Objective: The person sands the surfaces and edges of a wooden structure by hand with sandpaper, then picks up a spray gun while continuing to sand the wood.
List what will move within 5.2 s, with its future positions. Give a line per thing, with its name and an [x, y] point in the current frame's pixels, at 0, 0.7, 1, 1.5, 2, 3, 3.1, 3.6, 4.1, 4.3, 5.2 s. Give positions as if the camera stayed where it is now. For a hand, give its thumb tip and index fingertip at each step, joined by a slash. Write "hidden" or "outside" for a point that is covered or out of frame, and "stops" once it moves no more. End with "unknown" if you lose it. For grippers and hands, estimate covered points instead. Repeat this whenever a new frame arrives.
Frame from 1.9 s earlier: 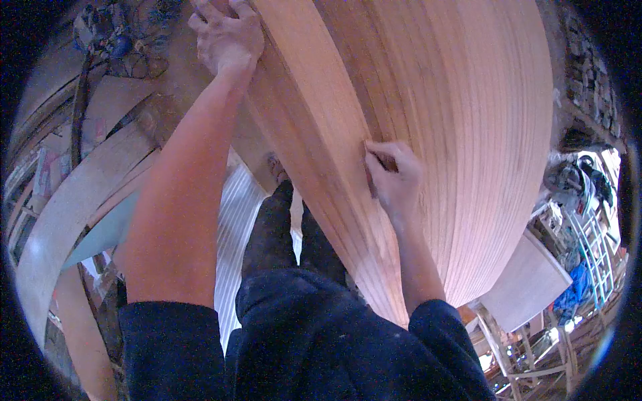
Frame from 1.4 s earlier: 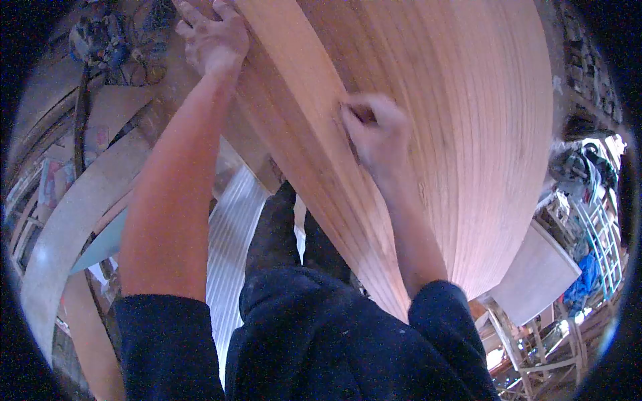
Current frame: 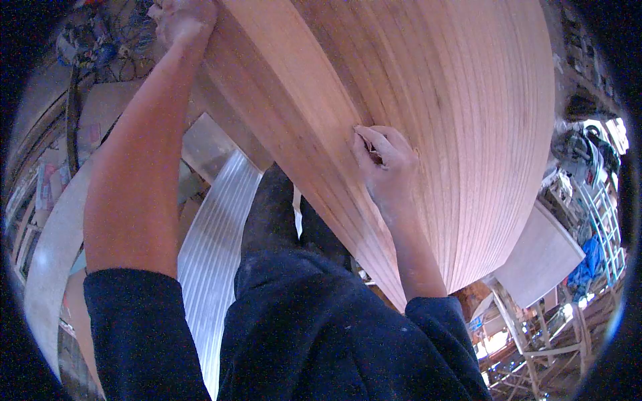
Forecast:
folded piece of reddish-brown sandpaper: [372, 152] [379, 140] [354, 92] [343, 86] [339, 93] [342, 131] [340, 118] [331, 92] [318, 68] [277, 1] [312, 55]
left hand: outside outside outside/[173, 1] outside outside outside/[154, 7] outside/[151, 2] outside outside outside outside
right hand: [359, 137]/[361, 130] [363, 134]/[361, 125] [339, 86]/[335, 75] [325, 82]/[327, 69] [324, 88]/[327, 74] [326, 118]/[326, 106] [324, 111]/[328, 97] [320, 86]/[323, 76] [308, 63]/[313, 54] [279, 11]/[284, 3] [296, 53]/[303, 41]

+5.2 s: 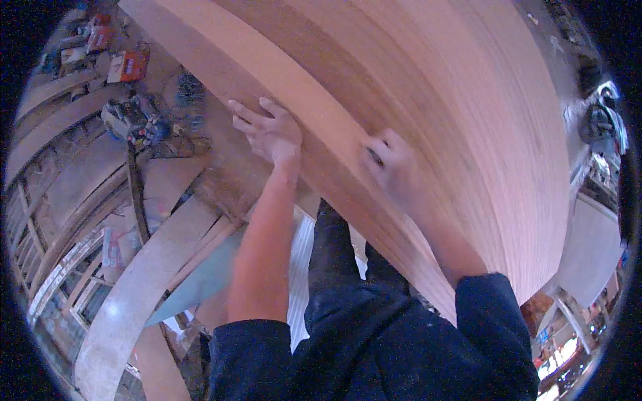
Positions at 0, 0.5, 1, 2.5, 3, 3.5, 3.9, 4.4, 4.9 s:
folded piece of reddish-brown sandpaper: [374, 156] [358, 140] [348, 130] [349, 130] [301, 82] [283, 80] [288, 93] [248, 51] [266, 70]
left hand: [261, 100]/[227, 105] [261, 103]/[227, 105] [264, 111]/[226, 105] [198, 40]/[178, 42] [196, 38]/[176, 39] [196, 45]/[173, 47] stops
right hand: [363, 156]/[366, 146] [347, 136]/[345, 126] [336, 126]/[333, 119] [336, 126]/[329, 116] [296, 84]/[291, 76] [273, 74]/[269, 67] [283, 86]/[275, 81] [243, 50]/[238, 44] [261, 66]/[254, 58]

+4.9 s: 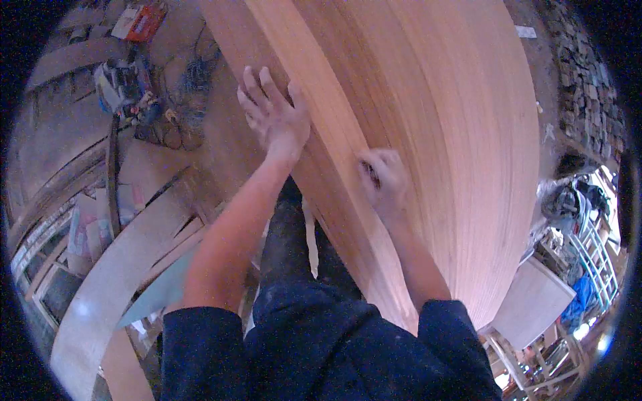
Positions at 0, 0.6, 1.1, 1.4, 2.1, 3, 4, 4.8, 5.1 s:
folded piece of reddish-brown sandpaper: [370, 173] [336, 103] [277, 1] [375, 188] outside outside outside outside outside
left hand: [294, 88]/[264, 71] [287, 95]/[257, 69] [289, 97]/[261, 72] [294, 95]/[266, 68] [251, 100]/[240, 58] outside outside outside outside
right hand: [363, 163]/[363, 154] [328, 97]/[323, 86] [266, 3]/[267, 0] [370, 180]/[365, 168] outside outside outside outside outside

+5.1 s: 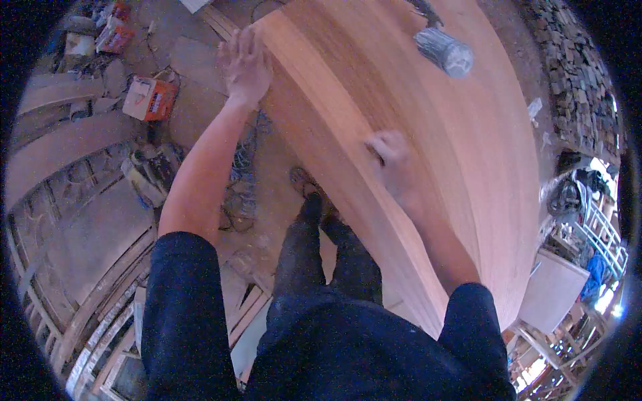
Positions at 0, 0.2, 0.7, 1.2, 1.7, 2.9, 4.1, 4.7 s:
folded piece of reddish-brown sandpaper: [374, 152] [412, 226] [437, 306] [443, 315] [438, 288] [299, 70] [332, 107] [421, 293]
left hand: [265, 53]/[257, 31] [326, 107]/[328, 78] [403, 219]/[402, 189] [414, 272]/[425, 251] [384, 215]/[390, 190] [262, 42]/[246, 30] [266, 42]/[252, 26] [326, 136]/[327, 106]
right hand: [376, 152]/[369, 143] [410, 220]/[406, 213] [443, 296]/[442, 293] [455, 307]/[456, 301] [439, 284]/[443, 279] [298, 66]/[298, 63] [330, 103]/[326, 98] [426, 283]/[426, 279]

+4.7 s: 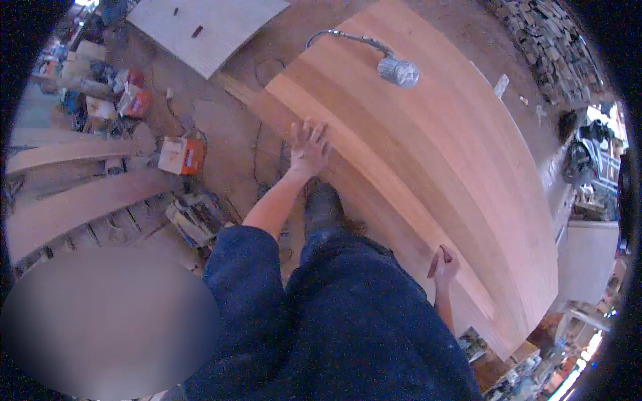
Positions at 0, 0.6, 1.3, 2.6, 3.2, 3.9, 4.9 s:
folded piece of reddish-brown sandpaper: [437, 260] [399, 217] [356, 157] [357, 163] [373, 174] [390, 189] [359, 163]
left hand: [330, 147]/[327, 127] [312, 118]/[314, 102] [352, 157]/[359, 155] [355, 166]/[366, 165] [373, 176]/[376, 174] [390, 189]/[393, 189] [360, 167]/[366, 165]
right hand: [439, 249]/[439, 246] [407, 211]/[414, 207] [330, 280]/[332, 281] [255, 276]/[256, 276] [244, 268]/[245, 268] [284, 261]/[287, 263] [279, 263]/[281, 266]

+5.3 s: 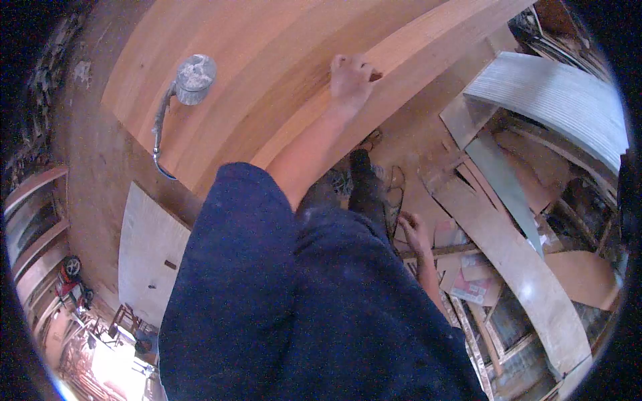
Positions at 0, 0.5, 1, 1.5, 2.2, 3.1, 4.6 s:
folded piece of reddish-brown sandpaper: [374, 75] [305, 128] [404, 39] [449, 8] [452, 12] outside outside
left hand: [374, 78]/[370, 76] [309, 131]/[310, 120] [404, 41]/[400, 40] [453, 9]/[447, 8] [456, 11]/[452, 12] outside outside
right hand: [401, 220]/[402, 214] [405, 238]/[403, 236] [417, 215]/[413, 214] [448, 198]/[446, 197] [472, 183]/[470, 183] [520, 124]/[514, 125] [549, 64]/[545, 67]

